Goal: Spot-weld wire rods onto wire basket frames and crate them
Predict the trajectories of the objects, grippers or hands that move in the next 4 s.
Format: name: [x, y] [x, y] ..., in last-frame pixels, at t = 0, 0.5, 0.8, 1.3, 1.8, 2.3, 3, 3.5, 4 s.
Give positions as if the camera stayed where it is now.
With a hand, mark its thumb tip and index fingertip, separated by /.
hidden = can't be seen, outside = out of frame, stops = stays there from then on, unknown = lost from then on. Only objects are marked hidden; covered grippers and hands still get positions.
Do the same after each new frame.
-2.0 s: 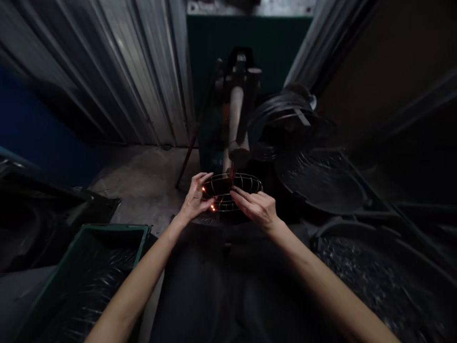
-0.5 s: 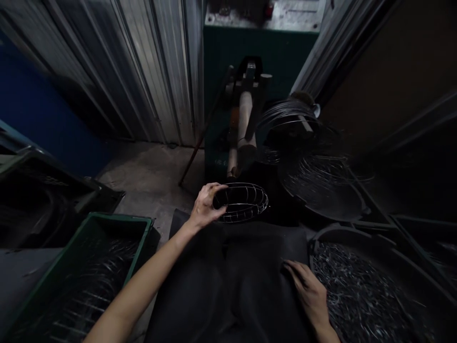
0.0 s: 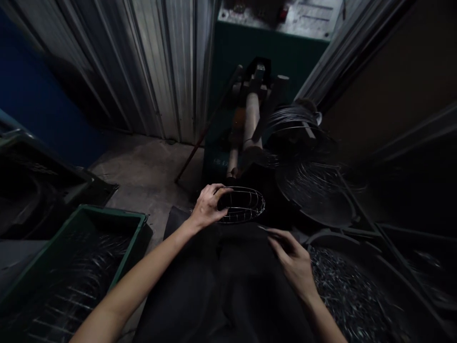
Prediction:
round wire basket: [239, 204] [238, 203] [237, 202] [239, 195] [238, 189] [239, 190] [202, 242] [192, 249] [209, 246]
short wire rod: [263, 229] [238, 199] [237, 195] [239, 186] [239, 181] [238, 183] hidden hidden hidden
left hand: [225, 207]/[231, 191] [225, 207]/[231, 190] [225, 205]/[230, 188] [226, 198]/[229, 182] [224, 192]/[230, 176] [225, 190]/[227, 170] [174, 264]/[187, 269] [171, 244]/[173, 235] [199, 225]/[207, 216]
right hand: [269, 238]/[266, 233] [247, 209]/[235, 202] [247, 205]/[235, 198] [248, 198]/[236, 195] [247, 193]/[234, 190] [251, 199]/[239, 194] [226, 211]/[224, 209] [212, 214]/[211, 212] [238, 194]/[236, 192]

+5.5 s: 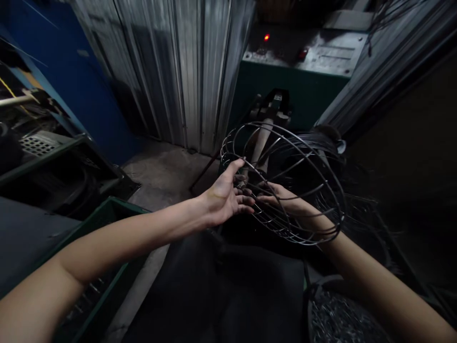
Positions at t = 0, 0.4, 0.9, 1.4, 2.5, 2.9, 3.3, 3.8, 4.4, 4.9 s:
round wire basket: [283, 183] [228, 220] [226, 215] [220, 214] [222, 207] [220, 200] [217, 202] [218, 200] [217, 195] [217, 191]
left hand: [239, 157]/[247, 176] [212, 196]/[222, 200] [208, 192]/[219, 198] [206, 198]/[213, 199] [205, 198]/[210, 197] [205, 195]/[210, 193] [208, 194]/[217, 188] [208, 193]/[216, 185] [208, 192]/[213, 187] [209, 190]/[212, 186]
right hand: [256, 197]/[255, 191] [262, 187]/[259, 180] [259, 181]/[256, 177] [277, 192]/[274, 191] unknown

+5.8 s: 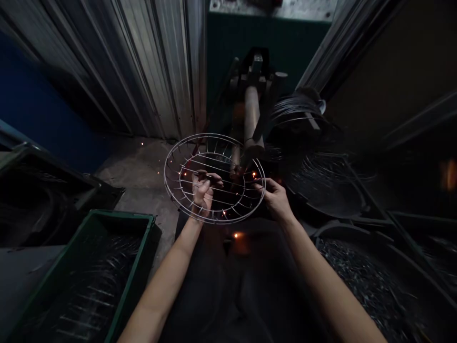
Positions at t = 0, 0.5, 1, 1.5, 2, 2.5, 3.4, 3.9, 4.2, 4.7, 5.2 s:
round wire basket: [215, 178] [215, 175] [214, 173] [214, 177] [215, 179] [215, 181] [218, 189] [215, 185] [214, 186] [215, 183] [213, 173]
left hand: [211, 182]/[207, 174] [216, 182]/[205, 172] [218, 183]/[205, 174] [222, 191]/[207, 177] [226, 192]/[208, 180] [228, 194]/[209, 178] [221, 181]/[227, 172] [219, 176]/[222, 167] [221, 179]/[220, 167] [220, 177]/[217, 166] [218, 168]/[213, 159]
right hand: [255, 184]/[255, 181] [252, 172]/[252, 172] [253, 173]/[253, 172] [253, 176]/[255, 176] [254, 174]/[255, 175] [251, 171]/[252, 172] [259, 178]/[260, 176] [251, 168]/[253, 169] [256, 176]/[258, 176] [255, 176]/[257, 176] [255, 180]/[258, 180]

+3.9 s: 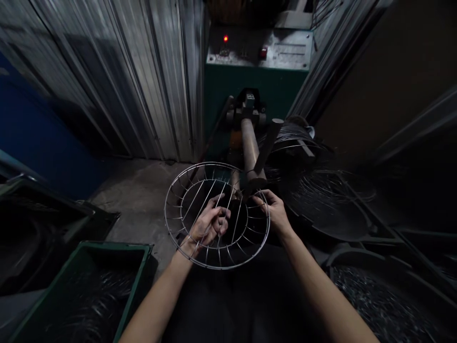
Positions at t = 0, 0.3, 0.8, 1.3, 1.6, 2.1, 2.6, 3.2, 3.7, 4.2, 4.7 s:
round wire basket: [217, 215] [217, 217] [217, 213] [215, 202] [214, 204] [217, 199] [216, 202] stops
left hand: [222, 207]/[224, 195] [224, 210]/[221, 196] [223, 208]/[219, 195] [220, 198]/[214, 187] [220, 199]/[212, 187] [221, 195]/[211, 184] [220, 190]/[223, 191] [216, 186]/[215, 188] [215, 187]/[212, 190] [214, 189]/[211, 193] [210, 186]/[208, 188]
right hand: [253, 197]/[255, 197] [259, 205]/[261, 204] [258, 205]/[260, 204] [259, 210]/[261, 208] [262, 211]/[264, 210] [263, 207]/[264, 207] [253, 209]/[256, 209] [247, 192]/[250, 193] [254, 203]/[256, 199] [255, 205]/[256, 203] [255, 207]/[257, 203]

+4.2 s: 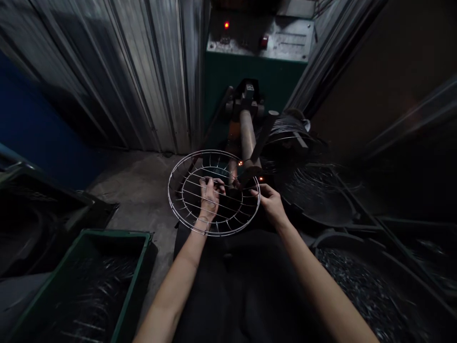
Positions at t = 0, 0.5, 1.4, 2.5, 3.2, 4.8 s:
round wire basket: [214, 192] [214, 190] [214, 189] [216, 189] [216, 190] [158, 249]
left hand: [214, 179]/[211, 182] [210, 175]/[208, 177] [207, 175]/[209, 176] [207, 177]/[205, 179] [207, 178]/[206, 180] [155, 230]/[135, 232]
right hand: [251, 193]/[252, 192] [252, 195]/[253, 192] [249, 190]/[252, 189] [249, 193]/[249, 192] [261, 204]/[262, 202] [257, 243]/[257, 238]

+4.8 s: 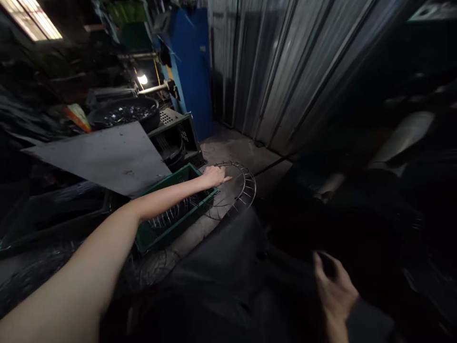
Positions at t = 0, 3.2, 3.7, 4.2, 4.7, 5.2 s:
wire basket frame with few spokes: hidden hidden hidden [299, 282] [306, 261] [307, 241]
short wire rod: hidden hidden hidden hidden [336, 293] [311, 233]
right hand: [316, 253]/[319, 252] outside/[384, 336] outside outside [340, 304]/[334, 297] [309, 248]/[300, 234]

